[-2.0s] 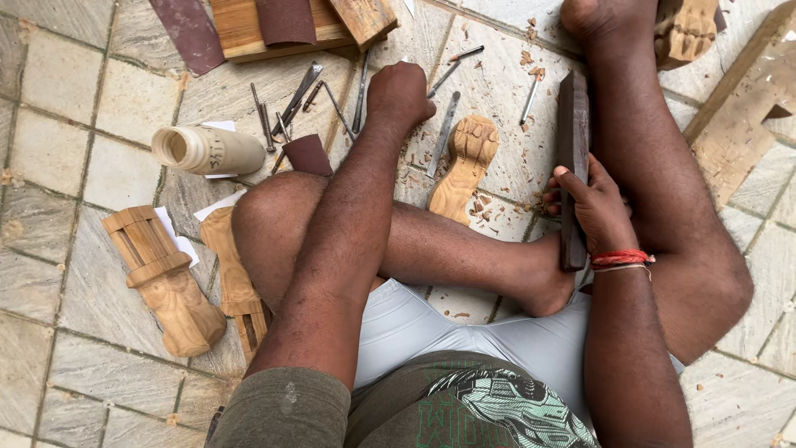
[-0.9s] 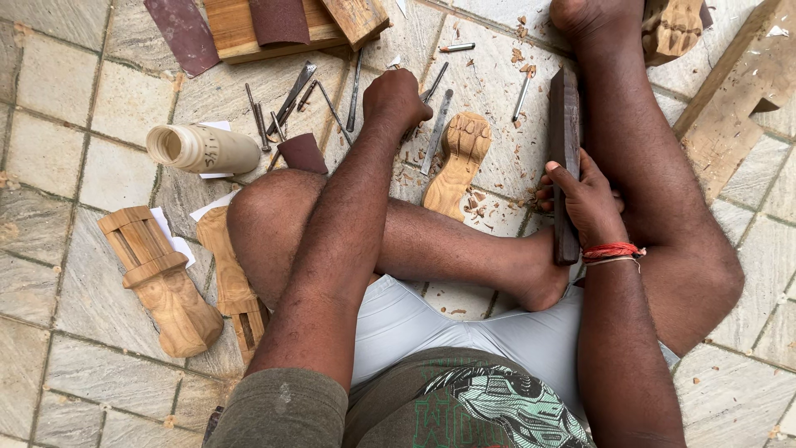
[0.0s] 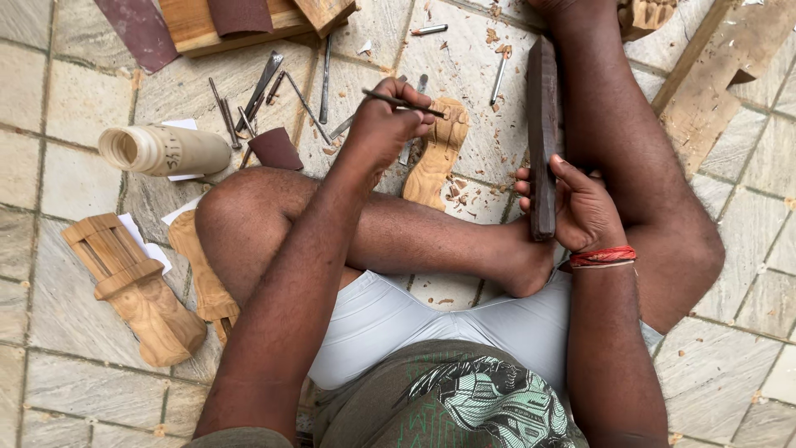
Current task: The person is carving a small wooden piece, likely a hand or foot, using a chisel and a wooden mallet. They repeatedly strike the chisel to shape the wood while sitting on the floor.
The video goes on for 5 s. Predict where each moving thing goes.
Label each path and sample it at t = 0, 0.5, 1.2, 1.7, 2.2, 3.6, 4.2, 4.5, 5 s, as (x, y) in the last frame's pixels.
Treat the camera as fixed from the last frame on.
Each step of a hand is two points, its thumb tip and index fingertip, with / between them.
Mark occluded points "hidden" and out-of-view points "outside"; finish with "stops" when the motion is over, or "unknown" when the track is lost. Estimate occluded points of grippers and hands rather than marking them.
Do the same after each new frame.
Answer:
dark wooden mallet: (542, 137) (546, 144) (557, 136) (447, 298) (445, 271) (439, 260) (444, 284) (458, 283) (451, 254)
thin metal chisel: (402, 103) (446, 96) (494, 186) (491, 169) (493, 166) (466, 153) (471, 172) (484, 173) (481, 163)
left hand: (425, 116)/(418, 103) (439, 101)/(428, 107) (449, 176)/(451, 174) (447, 186)/(448, 180) (446, 176)/(450, 174) (425, 148)/(426, 156) (434, 174)/(430, 176) (437, 188)/(434, 184) (439, 166)/(436, 173)
right hand: (557, 158)/(533, 163) (559, 163)/(542, 166) (544, 214)/(578, 206) (502, 276)/(503, 249) (506, 264)/(511, 246) (476, 293)/(485, 266) (497, 289)/(501, 269) (510, 265)/(520, 257) (498, 265)/(513, 247)

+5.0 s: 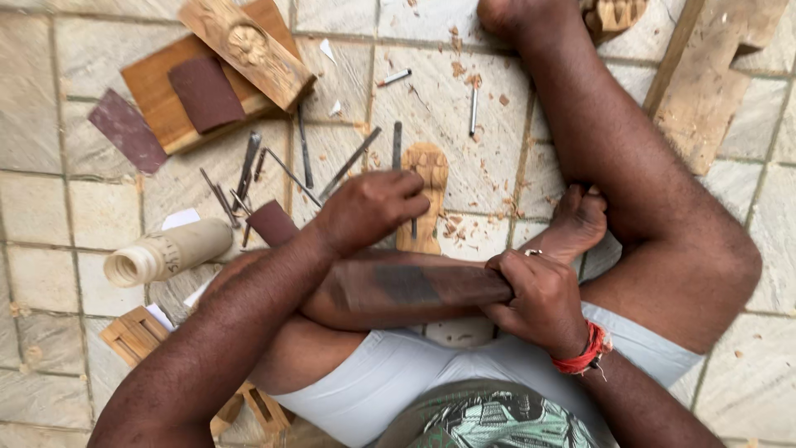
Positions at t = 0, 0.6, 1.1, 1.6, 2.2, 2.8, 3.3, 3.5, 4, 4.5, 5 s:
dark wooden mallet: (435, 285) (460, 202) (578, 195) (580, 200) (558, 198) (544, 193) (540, 191) (539, 179) (554, 117) (611, 123) (604, 128)
small carved wooden paw: (424, 195) (424, 195) (424, 195) (446, 210) stops
thin metal chisel: (414, 207) hidden hidden hidden (351, 158) (347, 152) stops
flat dark metal chisel: (397, 151) (397, 151) (397, 151) (397, 151) (397, 151) (419, 123) (441, 116) (449, 111) (466, 116) (477, 113) (480, 118)
left hand: (415, 198)/(412, 205) (419, 167)/(412, 169) (438, 209)/(409, 194) (445, 201)/(423, 192) (408, 176)/(384, 172) (425, 146)/(419, 119) (456, 134)/(449, 129) (462, 135)/(453, 127) (467, 143)/(462, 133) (467, 146)/(470, 136) (471, 145)/(471, 138)
right hand: (486, 289)/(495, 270) (490, 269)/(504, 243) (537, 229)/(554, 211) (543, 222)/(554, 217) (529, 231)/(541, 232) (516, 226)/(528, 221) (525, 222)/(528, 206) (529, 235)/(543, 176) (554, 180)/(569, 83) (575, 147)/(601, 74) (565, 149)/(596, 69)

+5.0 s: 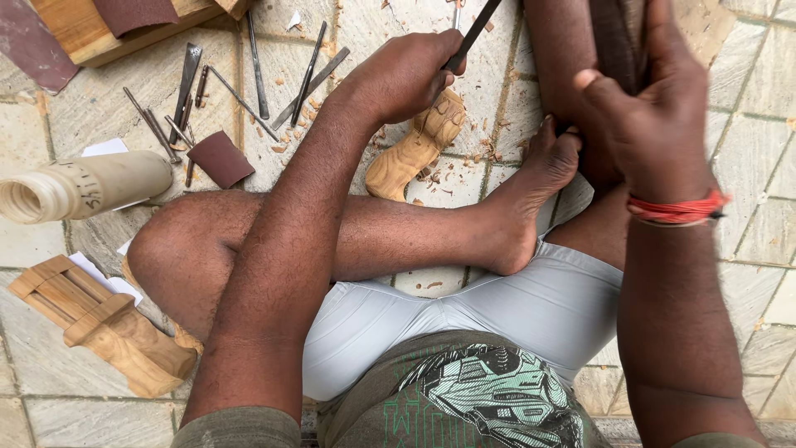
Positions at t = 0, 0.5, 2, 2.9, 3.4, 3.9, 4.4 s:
dark wooden mallet: (619, 56) (632, 70) (603, 70) (535, 66) (549, 70) (508, 71) (523, 79)
flat dark metal chisel: (469, 40) (466, 38) (461, 60) (443, 69) (442, 77) (434, 76) (435, 83)
left hand: (452, 75)/(452, 66) (452, 70)/(452, 62) (449, 85)/(448, 79) (433, 85)/(434, 83) (424, 88)/(432, 86) (425, 94)/(428, 86) (423, 95)/(429, 93)
right hand: (571, 79)/outside (592, 84)/outside (553, 110)/(612, 32) (527, 127)/(572, 46) (524, 117)/(574, 45) (516, 142)/(553, 58) (511, 128)/(563, 48)

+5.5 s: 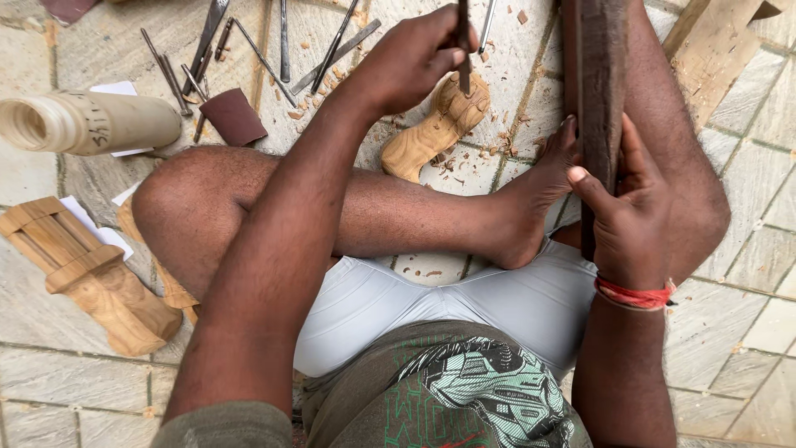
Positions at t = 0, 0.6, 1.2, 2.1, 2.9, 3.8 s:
dark wooden mallet: (602, 106) (654, 87) (620, 68) (662, 52) (557, 56) (570, 59)
flat dark metal chisel: (464, 37) (487, 49) (501, 52) (515, 19) (486, 27) (470, 34)
left hand: (463, 52)/(470, 45) (489, 52)/(491, 49) (490, 63)/(494, 56) (515, 27)/(504, 25) (490, 42)/(479, 20) (473, 48)/(463, 36)
right hand: (570, 172)/(611, 110) (611, 131)/(667, 60) (600, 125)/(655, 55) (626, 76)/outside (580, 125)/(608, 23) (543, 111)/(585, 14)

